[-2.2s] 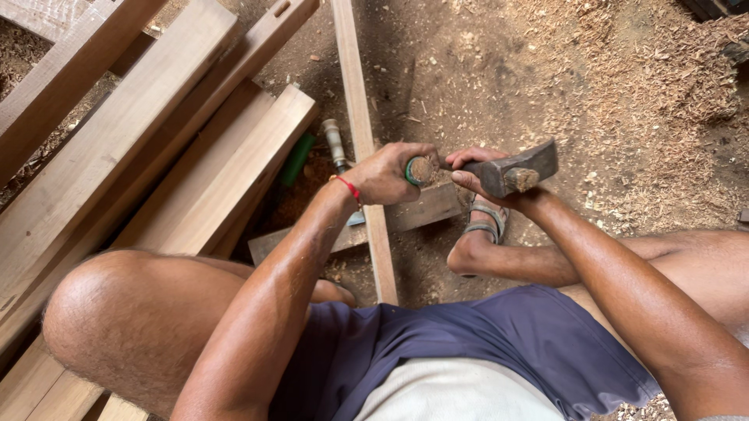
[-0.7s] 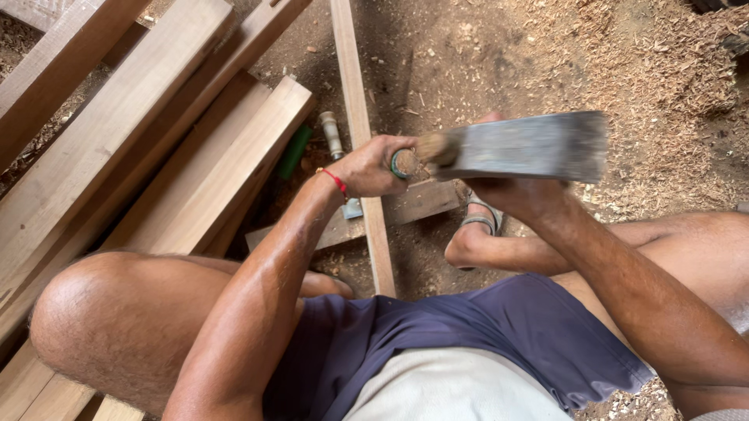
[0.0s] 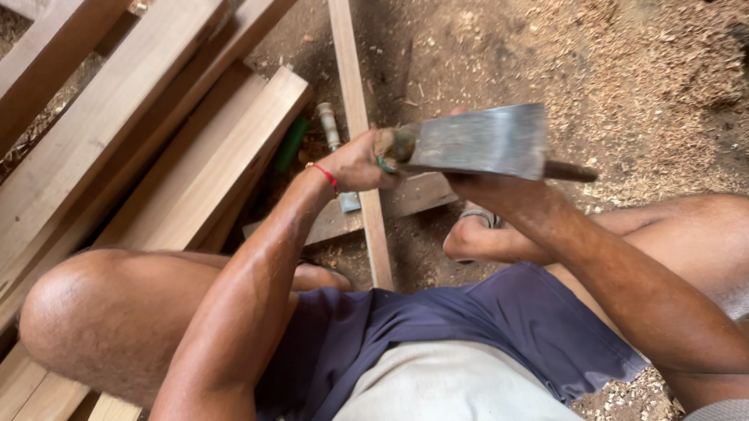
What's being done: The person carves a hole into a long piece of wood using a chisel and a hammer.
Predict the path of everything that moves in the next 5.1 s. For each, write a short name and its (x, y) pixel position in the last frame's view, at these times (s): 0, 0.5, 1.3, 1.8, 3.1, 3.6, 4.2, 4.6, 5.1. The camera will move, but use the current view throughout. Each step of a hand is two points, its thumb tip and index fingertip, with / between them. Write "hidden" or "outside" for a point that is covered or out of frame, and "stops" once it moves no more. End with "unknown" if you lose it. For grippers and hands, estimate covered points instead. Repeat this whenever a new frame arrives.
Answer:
chisel with green-banded wooden handle: (385, 163) (381, 164) (402, 161) (396, 166) hidden hidden (378, 161) (415, 158) (409, 162)
adze hammer with dark wooden handle: (474, 147) (455, 149) (503, 125) (498, 133) (456, 164) (459, 169) (542, 143) (560, 119) (550, 113)
left hand: (399, 186)/(411, 159) (398, 190)/(407, 160) (419, 189)/(423, 143) (405, 192)/(413, 152) (397, 188)/(412, 164) (390, 192)/(401, 174) (404, 185)/(403, 156) (437, 184)/(436, 146) (421, 186)/(429, 147)
right hand: (441, 157)/(439, 145) (442, 153)/(436, 146) (441, 161)/(451, 135) (438, 163)/(445, 143) (427, 174)/(420, 154) (427, 180)/(421, 163) (467, 145)/(479, 121) (479, 154)/(495, 136) (475, 151)/(487, 130)

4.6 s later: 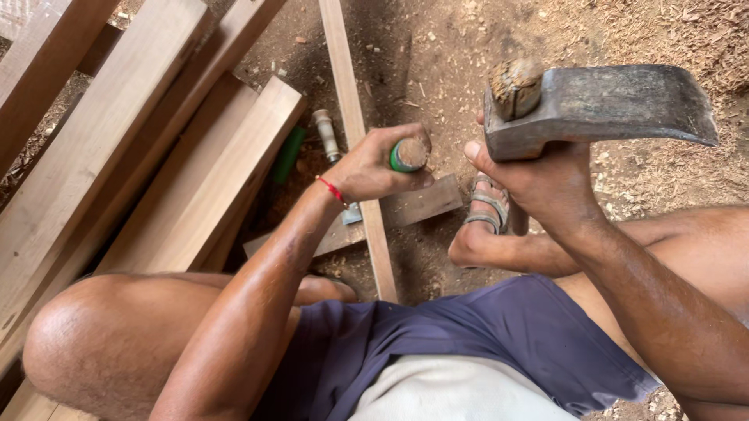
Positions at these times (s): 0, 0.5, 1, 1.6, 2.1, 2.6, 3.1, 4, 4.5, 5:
chisel with green-banded wooden handle: (407, 156) (403, 158) (402, 157) (401, 163) (398, 173) (384, 176) (386, 172) (389, 164) hidden hidden
adze hammer with dark wooden handle: (556, 111) (545, 105) (523, 114) (492, 128) (487, 135) (472, 157) (460, 173) (484, 147) (463, 158) (468, 170)
left hand: (430, 182)/(429, 142) (416, 183)/(423, 141) (414, 184)/(423, 139) (411, 187)/(418, 166) (408, 194)/(410, 182) (398, 193)/(411, 170) (404, 201)/(421, 167) (409, 187)/(420, 161) (413, 194)/(428, 160) (402, 198)/(417, 160)
right hand: (471, 151)/(488, 131) (467, 148)/(480, 125) (454, 163)/(464, 146) (444, 172)/(451, 150) (441, 169)/(449, 151) (426, 185)/(426, 160) (424, 191)/(421, 165) (443, 184)/(443, 158) (437, 180)/(429, 149) (441, 190)/(423, 161)

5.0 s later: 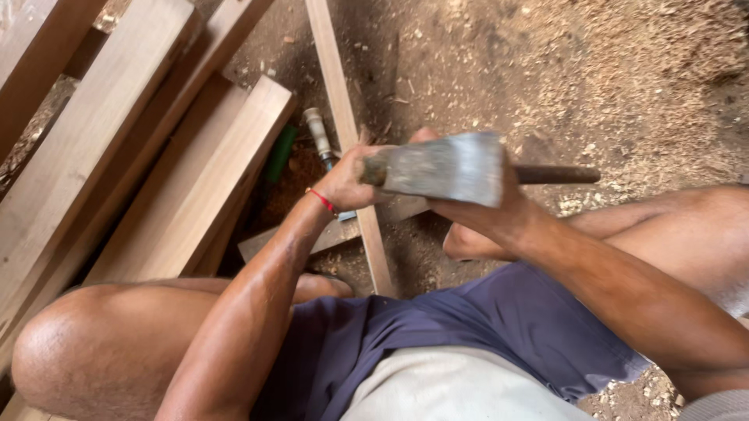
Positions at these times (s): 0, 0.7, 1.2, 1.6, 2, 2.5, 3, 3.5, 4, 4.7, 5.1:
chisel with green-banded wooden handle: hidden hidden hidden (393, 143) (393, 158) (385, 170) (381, 157) (377, 143) (373, 127) (381, 182) (364, 162)
adze hammer with dark wooden handle: (456, 168) (447, 177) (422, 185) (536, 100) (517, 103) (482, 152) (439, 177) (427, 165) (522, 139) (468, 161) (405, 190)
left hand: (396, 198)/(409, 160) (388, 195)/(400, 168) (382, 192)/(390, 165) (419, 173)/(408, 151) (417, 182)/(410, 154) (399, 190)/(407, 165) (384, 189)/(399, 154) (375, 185)/(391, 158) (406, 153)/(396, 130) (401, 195)/(406, 168) (375, 196)/(381, 171)
right hand: (432, 189)/(411, 161) (400, 179)/(400, 171) (397, 177)/(399, 160) (446, 131)/(467, 100) (447, 145)/(461, 127) (422, 173)/(430, 147) (401, 189)/(403, 168) (403, 179)/(399, 158) (433, 150)/(449, 124) (418, 175)/(423, 155) (384, 186)/(390, 176)

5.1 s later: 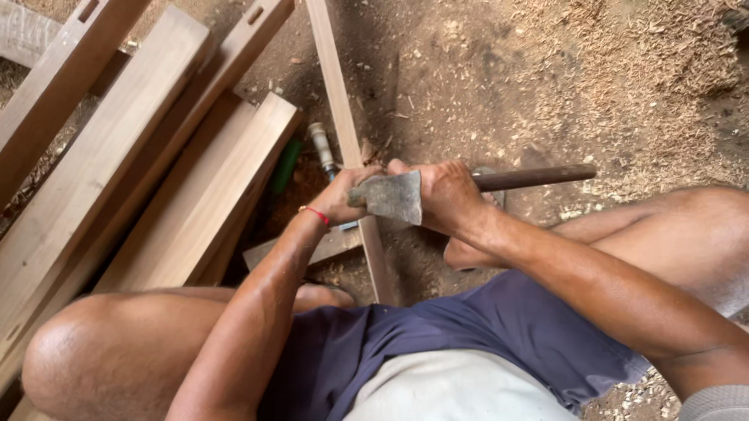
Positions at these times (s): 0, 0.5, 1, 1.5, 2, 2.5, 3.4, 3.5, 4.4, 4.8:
chisel with green-banded wooden handle: (371, 165) (344, 131) (345, 192) (341, 191) (343, 196) (350, 201) (347, 198) (348, 199) (344, 197) hidden
adze hammer with dark wooden handle: (410, 193) (473, 148) (488, 155) (491, 148) (490, 149) (490, 148) (487, 148) (487, 148) (445, 161) (410, 186)
left hand: (381, 201)/(387, 177) (362, 156)/(357, 115) (371, 202)/(363, 187) (367, 200)/(362, 189) (370, 206)/(364, 195) (370, 211)/(367, 199) (370, 209)/(366, 197) (370, 209)/(366, 197) (366, 206)/(361, 183) (369, 197)/(367, 183)
right hand: (389, 190)/(396, 180) (417, 156)/(428, 143) (432, 160)/(438, 151) (435, 156)/(440, 149) (435, 157)/(439, 149) (435, 157)/(439, 149) (433, 159)/(436, 150) (432, 158)/(436, 149) (403, 167)/(420, 157) (392, 186)/(405, 165)

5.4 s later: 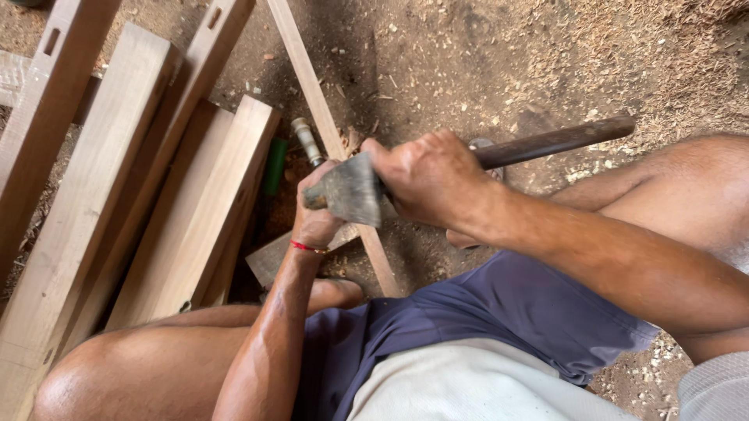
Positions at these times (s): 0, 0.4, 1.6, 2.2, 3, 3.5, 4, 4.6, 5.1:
chisel with green-banded wooden handle: hidden hidden hidden (340, 188) (328, 193) stops
adze hammer with dark wooden handle: (386, 181) (378, 178) (391, 195) (408, 153) (452, 121) stops
left hand: (361, 193)/(354, 176) (361, 185)/(356, 169) (365, 189)/(361, 176) (359, 192)/(353, 180) (355, 201)/(345, 189) stops
right hand: (394, 168)/(389, 160) (385, 167)/(385, 156) (381, 177)/(388, 161) (383, 163)/(387, 146) (395, 148)/(402, 149) stops

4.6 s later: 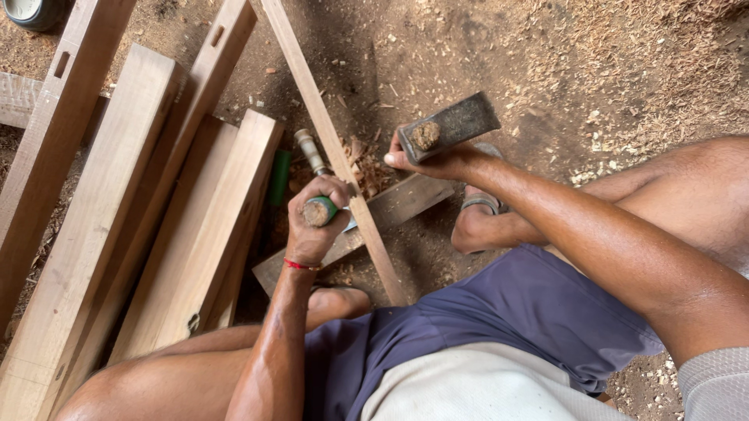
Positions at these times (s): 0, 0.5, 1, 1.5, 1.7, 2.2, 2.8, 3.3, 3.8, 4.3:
adze hammer with dark wooden handle: (442, 130) (441, 130) (438, 134) (421, 141) (414, 160) (374, 187) (377, 189) (373, 188) (369, 189) (362, 179)
left hand: (349, 214)/(338, 204) (347, 211)/(339, 202) (344, 208)/(336, 197) (348, 207)/(340, 197) (352, 202)/(345, 188) (357, 201)/(351, 187) (359, 195)/(351, 177) (354, 181)/(351, 167) (351, 176)/(350, 171) (347, 174)/(343, 161)
right hand: (388, 161)/(397, 158) (387, 162)/(396, 158) (384, 168)/(394, 164) (376, 171)/(392, 164) (369, 172)/(381, 155) (366, 169)/(352, 150) (372, 173)/(357, 154) (361, 182)/(366, 172) (364, 172)/(362, 163) (362, 169)/(359, 156)

